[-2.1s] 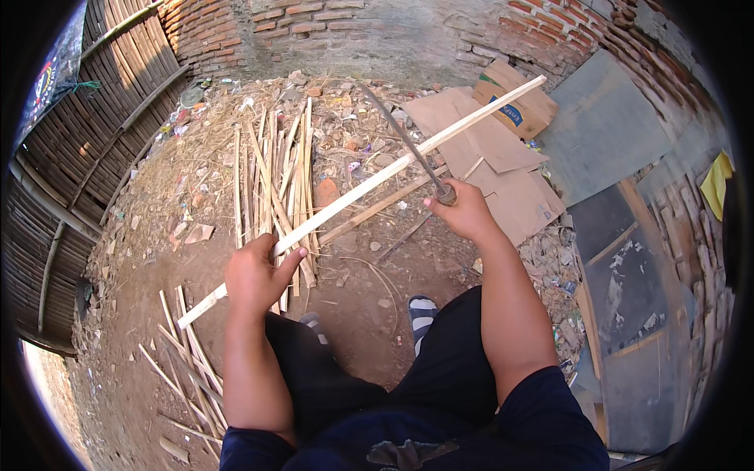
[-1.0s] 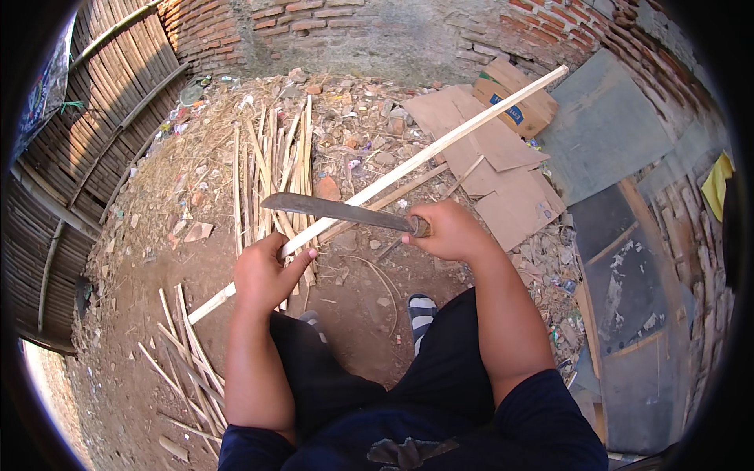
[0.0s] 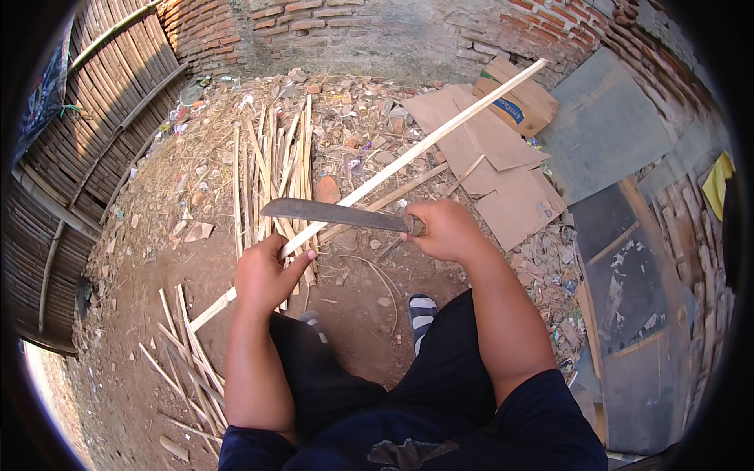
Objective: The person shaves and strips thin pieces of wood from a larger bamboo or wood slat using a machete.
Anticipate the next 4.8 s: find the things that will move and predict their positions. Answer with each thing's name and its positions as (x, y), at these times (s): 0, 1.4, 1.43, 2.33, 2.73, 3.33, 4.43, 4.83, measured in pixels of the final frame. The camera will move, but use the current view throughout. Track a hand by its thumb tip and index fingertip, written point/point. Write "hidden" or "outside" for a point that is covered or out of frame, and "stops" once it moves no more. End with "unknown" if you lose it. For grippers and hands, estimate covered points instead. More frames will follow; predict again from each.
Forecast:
machete with wooden handle: (352, 217) (427, 141) (398, 156) (436, 140) (390, 174) (426, 144) (437, 141) (407, 162)
right hand: (404, 234)/(414, 219) (426, 200)/(438, 187) (424, 203)/(436, 189) (439, 196)/(450, 184) (424, 218)/(431, 200) (441, 194)/(451, 182) (442, 193)/(452, 181) (430, 211)/(440, 198)

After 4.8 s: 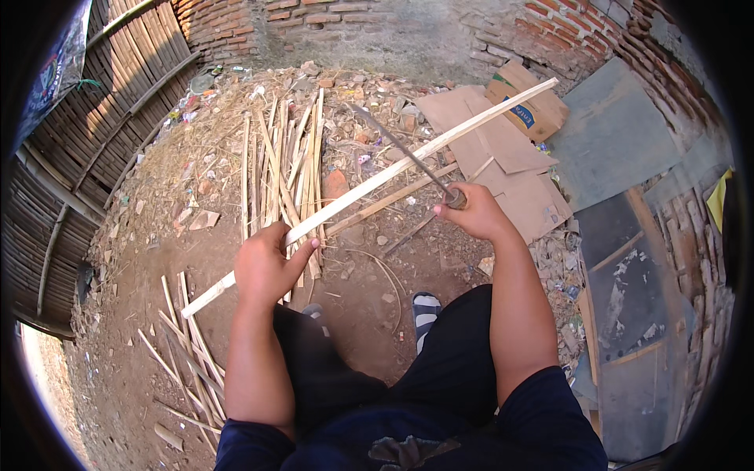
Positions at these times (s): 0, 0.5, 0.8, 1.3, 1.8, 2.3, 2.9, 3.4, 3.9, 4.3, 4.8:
long pale bamboo slat: (373, 183) (371, 179) (380, 179) (385, 172) (379, 176) (378, 183) (384, 188) (380, 191) (380, 191) (380, 182) (379, 178)
machete with wooden handle: (415, 159) (427, 149) (379, 181) (373, 178) (381, 169) (399, 161) (360, 208) (367, 203) (368, 205) (390, 169) (359, 192)
right hand: (436, 209)/(447, 196) (442, 204)/(451, 190) (417, 222)/(427, 204) (417, 216)/(428, 201) (421, 215)/(429, 200) (426, 212)/(435, 195) (412, 233)/(421, 212) (417, 228)/(427, 211) (419, 228)/(428, 212) (421, 215)/(430, 200) (410, 224)/(416, 209)

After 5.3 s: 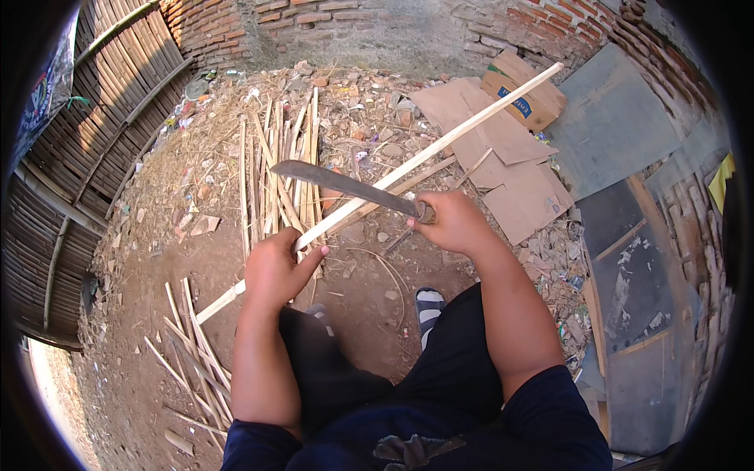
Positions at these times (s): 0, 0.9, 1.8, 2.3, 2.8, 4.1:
machete with wooden handle: (362, 191) (424, 144) (404, 154) (410, 146) (415, 146) (379, 179)
left hand: (325, 250)/(296, 254) (316, 251)/(289, 255) (313, 248)/(285, 253) (311, 246)/(286, 247) (308, 247)/(284, 248) (316, 247)/(291, 251)
right hand: (410, 224)/(417, 205) (440, 194)/(448, 180) (432, 203)/(440, 187) (437, 197)/(447, 183) (442, 196)/(450, 184) (422, 215)/(430, 199)

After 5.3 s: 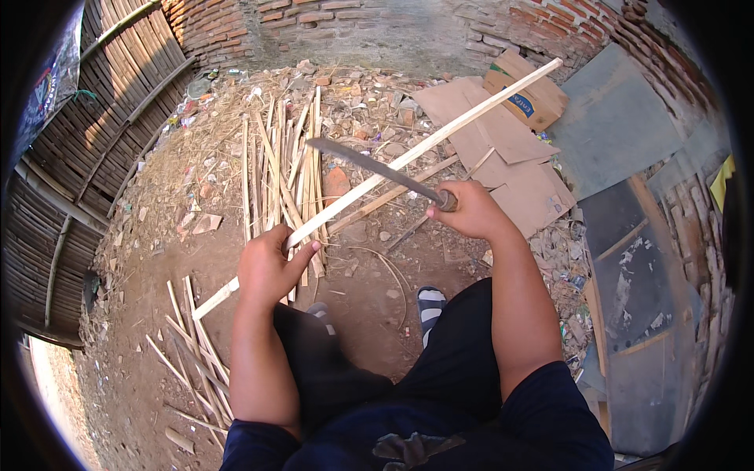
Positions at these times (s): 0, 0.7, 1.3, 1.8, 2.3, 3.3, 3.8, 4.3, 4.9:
machete with wooden handle: (390, 174) (454, 128) (422, 145) (431, 136) (431, 135) (446, 131) (441, 145) (366, 196) (357, 184)
left hand: (314, 245)/(287, 250) (310, 245)/(286, 247) (314, 246)/(289, 249) (313, 242)/(288, 245) (309, 245)/(285, 245) (313, 246)/(287, 249) (325, 245)/(296, 249) (333, 243)/(303, 242) (344, 244)/(310, 245)
right hand: (428, 214)/(438, 200) (453, 183)/(464, 172) (441, 197)/(451, 184) (447, 191)/(455, 178) (445, 191)/(453, 179) (450, 185)/(457, 174) (438, 189)/(445, 183) (408, 231)/(413, 216) (398, 221)/(407, 204)

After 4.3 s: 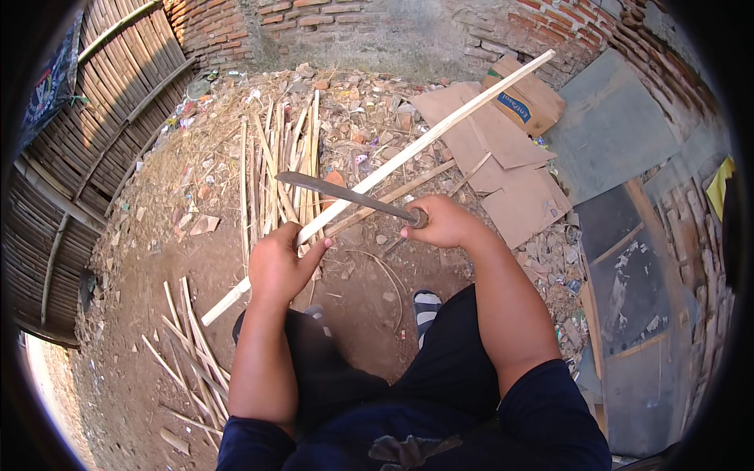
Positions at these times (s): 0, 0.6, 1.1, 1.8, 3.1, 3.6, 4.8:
long pale bamboo slat: (378, 175) (375, 174) (377, 183) (356, 203) (381, 177) (369, 180) (373, 184)
machete with wooden handle: (360, 199) (351, 187) (352, 186) (392, 155) (349, 204) (417, 147) (403, 160)
left hand: (328, 245)/(298, 245) (338, 246)/(305, 248) (346, 251)/(314, 247) (345, 249)/(313, 249) (333, 248)/(301, 248) (318, 247)/(289, 249) (323, 246)/(290, 249)
right hand: (402, 234)/(406, 219) (392, 224)/(400, 207) (390, 230)/(392, 213) (409, 212)/(418, 203) (399, 232)/(408, 214) (427, 203)/(434, 189) (420, 214)/(430, 204)

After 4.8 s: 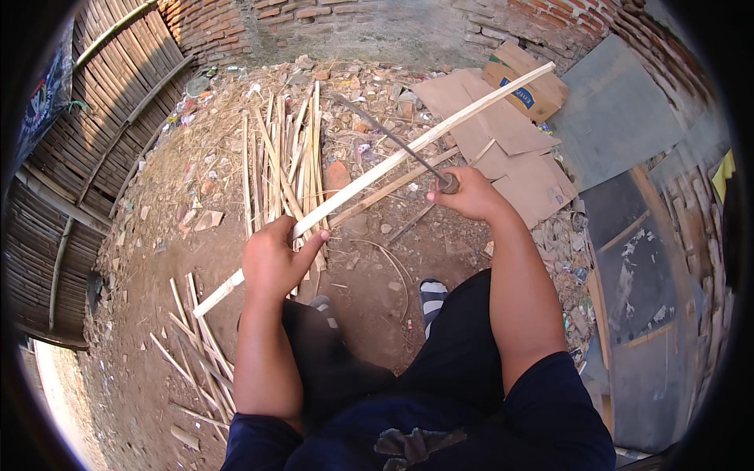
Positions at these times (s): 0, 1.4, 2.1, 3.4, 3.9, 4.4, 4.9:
long pale bamboo slat: (375, 173) (371, 178) (375, 183) (351, 188) (342, 197) (350, 184) (344, 200)
machete with wooden handle: (405, 147) (401, 142) (490, 112) (359, 172) (343, 197) (344, 198) (378, 155)
right hand: (424, 202)/(434, 192) (418, 201)/(425, 188) (456, 157)/(453, 154) (408, 216)/(410, 176) (392, 230)/(403, 205) (397, 224)/(408, 207) (403, 208)/(414, 192)

